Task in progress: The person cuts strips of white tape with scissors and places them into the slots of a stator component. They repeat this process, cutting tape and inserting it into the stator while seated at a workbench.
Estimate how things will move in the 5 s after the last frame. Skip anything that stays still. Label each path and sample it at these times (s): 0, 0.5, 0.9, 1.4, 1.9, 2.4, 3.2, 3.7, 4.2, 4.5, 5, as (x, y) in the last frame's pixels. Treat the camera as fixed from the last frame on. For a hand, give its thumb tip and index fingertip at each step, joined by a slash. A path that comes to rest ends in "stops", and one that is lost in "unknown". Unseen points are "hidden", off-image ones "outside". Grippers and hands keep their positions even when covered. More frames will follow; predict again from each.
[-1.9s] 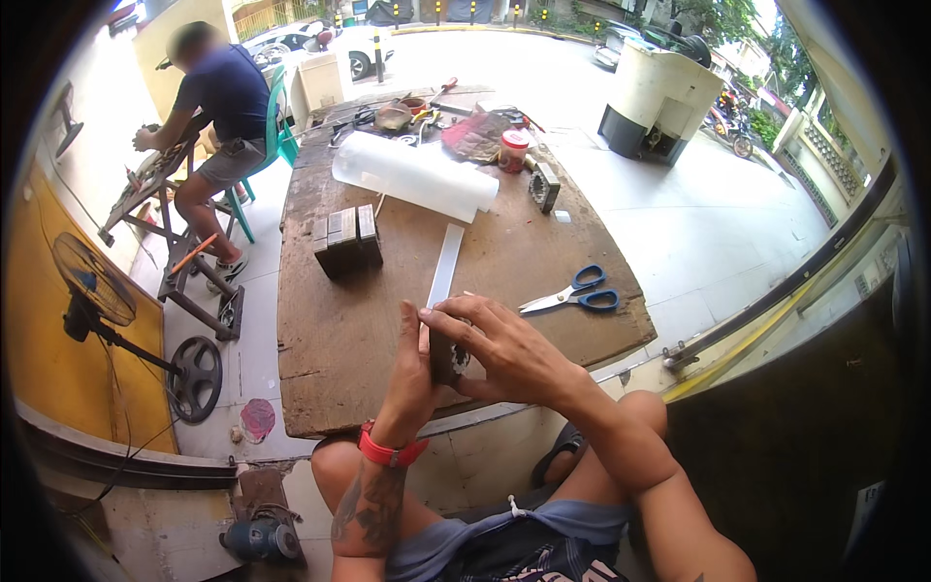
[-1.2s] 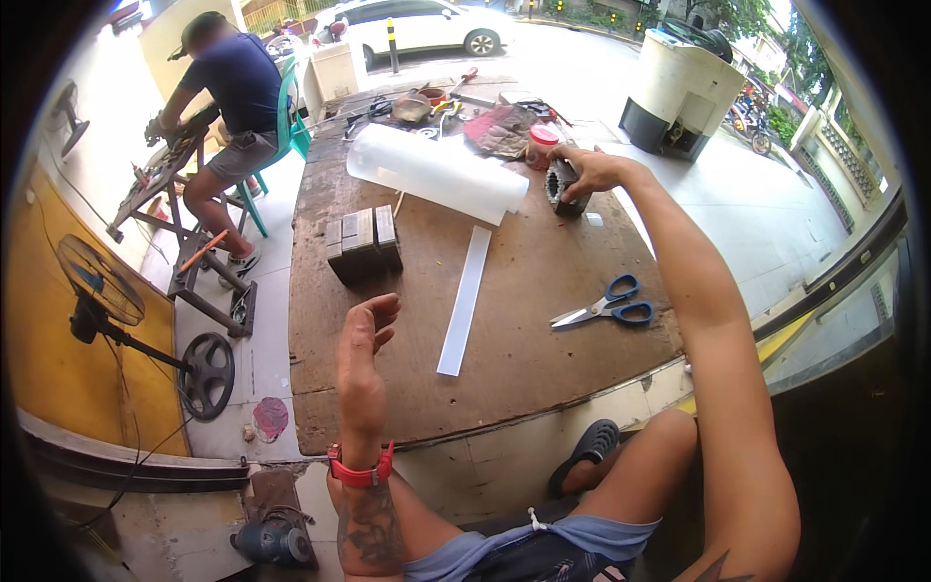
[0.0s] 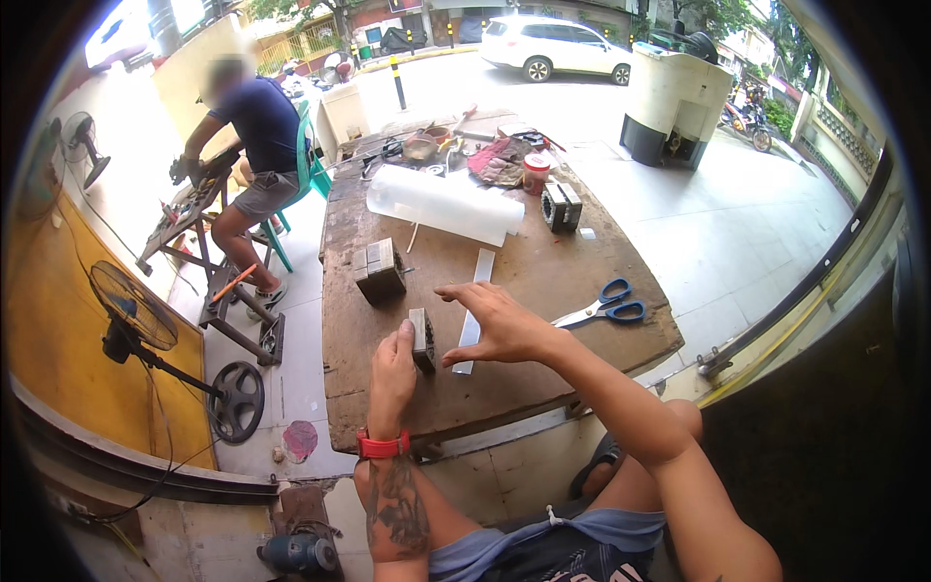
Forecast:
slotted metal stator core: (422, 340) (395, 322) (407, 326) stops
blue-handled scissors: (598, 308) (598, 307) (592, 317) (602, 310) (571, 303) (551, 353) (515, 376) stops
translucent white tape strip: (474, 314) (474, 314) (474, 314) (481, 305) (434, 363) (407, 359) (404, 363) (402, 366) (411, 358) stops
left hand: (403, 324)/(411, 337) (354, 330)/(380, 314) (401, 321)/(407, 322) (483, 355)/(455, 337) (476, 335)/(464, 325) (447, 330)/(439, 314) unknown
right hand: (446, 365)/(441, 292) (623, 307)/(623, 289) (619, 325)/(616, 308) (622, 332)/(620, 305) (547, 332)/(540, 303) (533, 379)/(538, 358) (499, 403)/(506, 382) (498, 398)/(504, 385) (495, 406)/(503, 380) stops

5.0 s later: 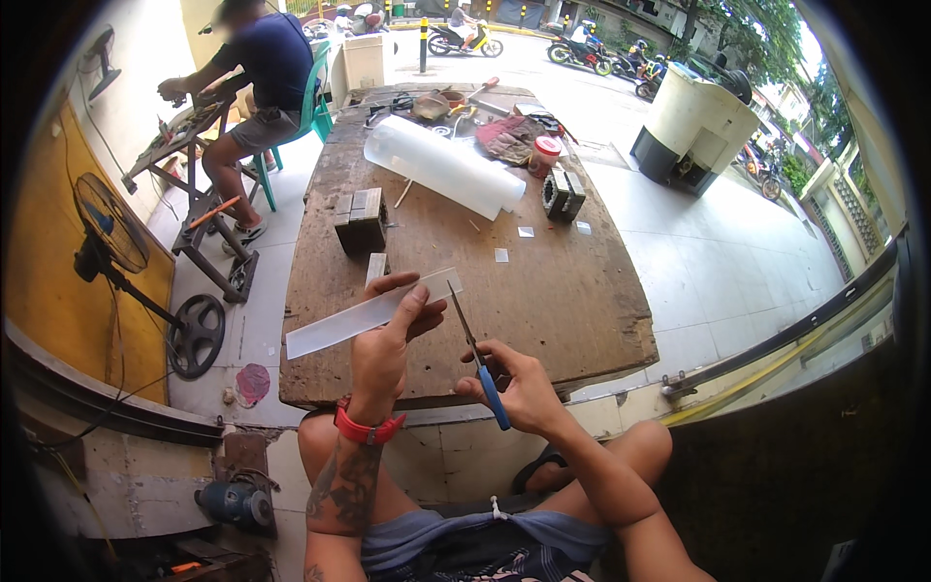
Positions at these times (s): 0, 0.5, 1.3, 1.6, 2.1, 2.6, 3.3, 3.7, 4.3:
translucent white tape strip: (372, 314) (382, 314) (392, 313) (380, 318) (395, 308) (384, 314) (409, 307) (395, 300) (415, 302)

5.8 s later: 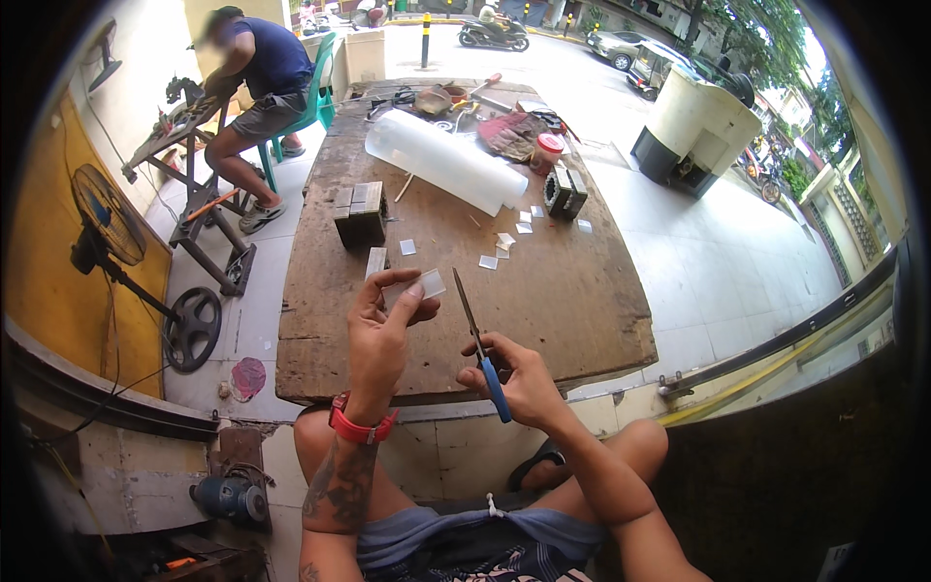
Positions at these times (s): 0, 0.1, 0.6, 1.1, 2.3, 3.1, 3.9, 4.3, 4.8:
slotted metal stator core: (377, 263) (377, 263) (377, 263) (377, 263) (377, 263) (377, 263) (377, 263) (377, 263) (405, 282)
blue-handled scissors: (482, 351) (479, 354) (474, 354) (475, 354) (475, 355) (519, 334) (625, 308) stops
translucent white tape strip: (413, 290) (414, 288) (444, 292) (446, 290) (448, 289) (433, 312) (467, 367) (467, 367) hidden
small white tape square: hidden hidden hidden hidden hidden hidden (541, 220) (530, 346) (493, 304)
left hand: (415, 285)/(411, 271) (409, 284)/(408, 272) (429, 295)/(426, 282) (429, 294)/(425, 282) (427, 292)/(424, 280) (431, 304)/(429, 297) (402, 300)/(388, 297) (430, 317)/(412, 305) (345, 270)/(402, 272)
right hand: (456, 376)/(468, 354) (458, 380)/(470, 354) (452, 382)/(466, 356) (455, 384)/(466, 358) (450, 384)/(463, 359) (496, 357)/(511, 329) (538, 231)/(545, 233) (530, 388)/(541, 361) (497, 318)/(498, 288)

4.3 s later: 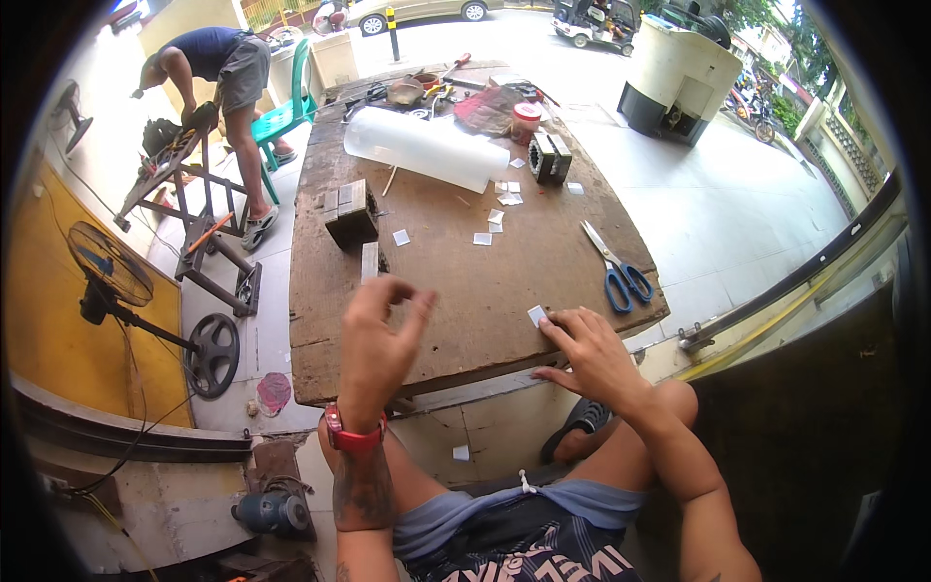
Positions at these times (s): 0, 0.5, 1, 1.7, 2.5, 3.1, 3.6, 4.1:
slotted metal stator core: (374, 263) (400, 272) (452, 300) (413, 286) (369, 283) (411, 292) (424, 301) (409, 294)
small white tape square: (537, 316) (487, 279) (481, 293) hidden hidden hidden hidden hidden
small white tape square: (516, 163) (516, 163) (516, 163) (516, 163) (516, 312) (468, 273) (448, 297) hidden
left hand: (429, 302)/(412, 293) (341, 270)/(396, 263) (395, 300)/(447, 278) (355, 291)/(398, 280) (314, 279)/(359, 245) (365, 290)/(394, 248) (389, 302)/(406, 259) (363, 291)/(393, 253)
right hand: (543, 358)/(550, 329) (494, 293)/(490, 263) (491, 305)/(490, 286) (481, 269)/(483, 249) (519, 348)/(530, 321) (475, 288)/(472, 264) (465, 313)/(456, 294) (472, 284)/(468, 265)

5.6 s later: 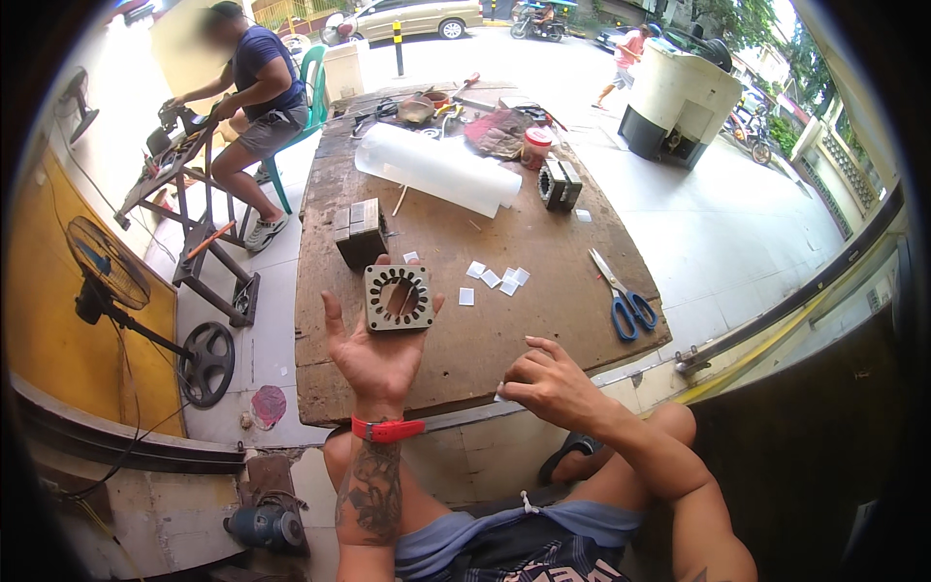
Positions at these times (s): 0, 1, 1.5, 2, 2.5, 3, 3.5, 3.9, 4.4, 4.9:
slotted metal stator core: (397, 297) (441, 322) (444, 324) (438, 325) (400, 302) (422, 314) (433, 317) (427, 316) (393, 302) (403, 297)
small white tape square: (502, 391) (485, 314) (464, 317) (466, 316) hidden hidden hidden hidden hidden hidden
small white tape square: hidden (511, 284) (511, 284) (511, 284) (509, 281) (469, 310) (456, 303) (458, 306) hidden hidden
small white tape square: hidden hidden hidden hidden hidden (522, 276) (522, 276) (522, 276) (522, 276) (508, 343)
small white tape square: hidden hidden hidden hidden hidden (511, 277) (511, 277) (511, 277) (511, 277) (495, 337)
left hand: (327, 295)/(380, 260) (394, 308)/(422, 280) (405, 317)/(425, 285) (391, 315)/(414, 284) (344, 298)/(381, 265) (365, 306)/(401, 274) (376, 313)/(411, 277) (366, 312)/(401, 277) (336, 297)/(380, 265) (348, 294)/(391, 263)
right hand: (508, 394)/(501, 385) (491, 330)/(489, 305) (489, 336)/(474, 319) (466, 334)/(475, 313) (512, 283)/(520, 278) (472, 324)/(473, 298) (476, 324)/(459, 309) (458, 328)/(455, 295) (511, 322)/(526, 297) (492, 383)/(513, 343)

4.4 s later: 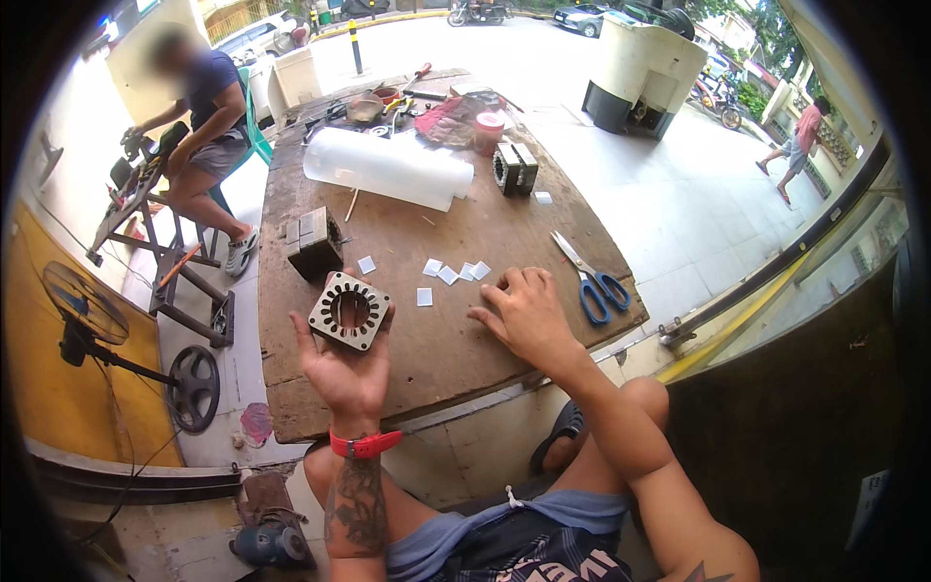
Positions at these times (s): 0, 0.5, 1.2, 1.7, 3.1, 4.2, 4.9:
slotted metal stator core: (349, 311) (359, 305) (387, 312) (401, 319) (383, 310) (396, 327) (391, 323)
small white tape square: (480, 271) (470, 342) (436, 321) (421, 315) hidden hidden hidden
small white tape square: (467, 272) (456, 337) (440, 396) (440, 396) (440, 396) (426, 316) (406, 307)
left hand: (292, 314)/(332, 275) (304, 309)/(343, 272) (338, 310)/(375, 275) (359, 320)/(384, 275) (331, 310)/(370, 271) (367, 335)/(367, 278) (354, 331)/(363, 279)
right hand: (475, 317)/(489, 289) (461, 383)/(480, 339) (450, 336)/(445, 314) (448, 325)/(430, 312) (454, 378)/(452, 359) (433, 323)/(438, 306) (437, 333)/(416, 313)

